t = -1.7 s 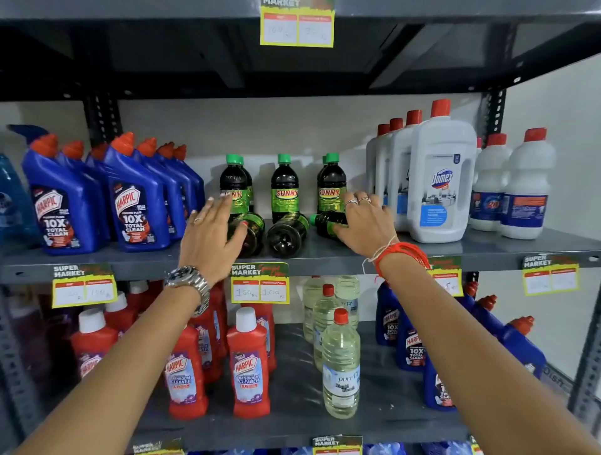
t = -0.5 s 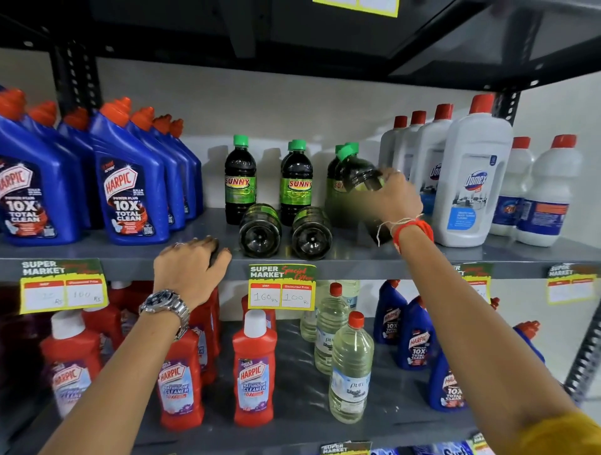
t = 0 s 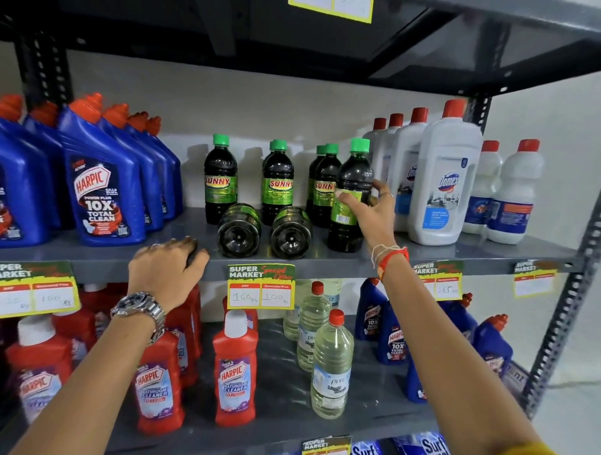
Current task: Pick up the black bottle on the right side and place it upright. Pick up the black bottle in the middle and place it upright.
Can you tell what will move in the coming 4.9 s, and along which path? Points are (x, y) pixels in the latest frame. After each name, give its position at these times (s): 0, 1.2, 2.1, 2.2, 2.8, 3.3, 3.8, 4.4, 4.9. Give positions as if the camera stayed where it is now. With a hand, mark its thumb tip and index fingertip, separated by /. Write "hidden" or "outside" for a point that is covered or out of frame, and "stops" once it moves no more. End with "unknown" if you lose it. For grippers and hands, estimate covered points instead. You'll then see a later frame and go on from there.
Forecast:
black Sunny bottle with green cap: (291, 233) (291, 233) (291, 233) (291, 231) (292, 218) (286, 195) stops
right hand: (331, 191)/(363, 179) (337, 218)/(365, 199) (272, 199)/(290, 182) (275, 208)/(289, 204) (269, 203)/(300, 198) (267, 200)/(312, 166) (266, 208)/(317, 182) (279, 207)/(307, 193) (280, 210)/(307, 192)

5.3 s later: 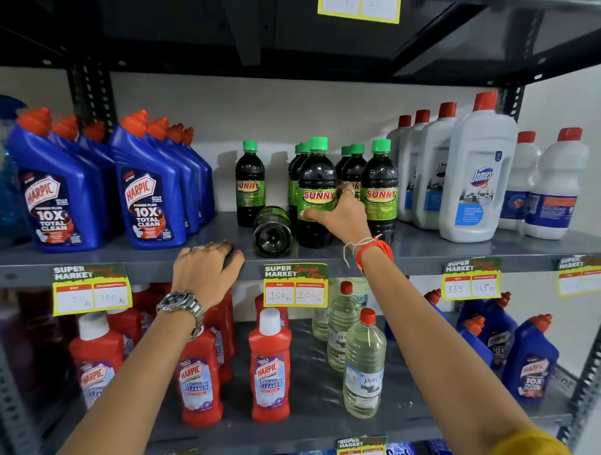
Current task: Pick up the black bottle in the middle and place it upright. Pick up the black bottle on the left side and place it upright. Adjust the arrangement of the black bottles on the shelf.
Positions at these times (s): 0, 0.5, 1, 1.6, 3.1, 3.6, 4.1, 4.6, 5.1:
black Sunny bottle with green cap: (272, 231) (272, 231) (271, 233) (252, 174) (252, 194) (248, 194) stops
left hand: (241, 251)/(232, 251) (232, 256)/(216, 253) (231, 258)/(216, 257) (232, 259)/(218, 256) (232, 258)/(218, 255) (233, 258)/(218, 254) (266, 225)/(233, 204) (262, 231)/(247, 215) (265, 230)/(243, 215)
right hand: (301, 211)/(335, 195) (245, 208)/(264, 193) (242, 232)/(257, 222) (237, 183)/(270, 149) (225, 219)/(278, 185) (239, 213)/(261, 193) (303, 237)/(346, 199) (299, 230)/(327, 208) (305, 229)/(334, 200)

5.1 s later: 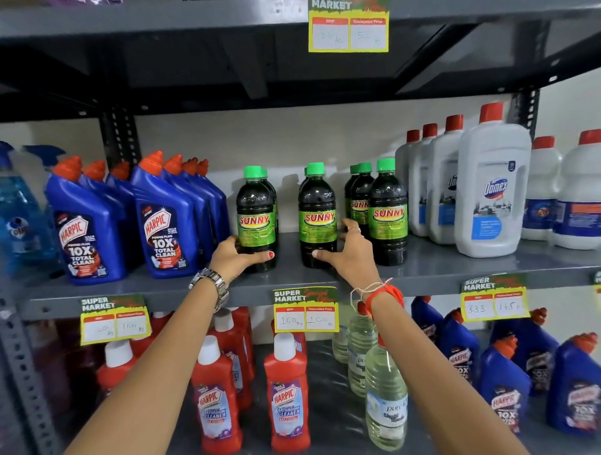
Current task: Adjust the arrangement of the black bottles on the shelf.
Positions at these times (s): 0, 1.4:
left hand: (274, 255)/(254, 241) (267, 279)/(236, 266)
right hand: (313, 252)/(342, 222) (374, 243)/(409, 218)

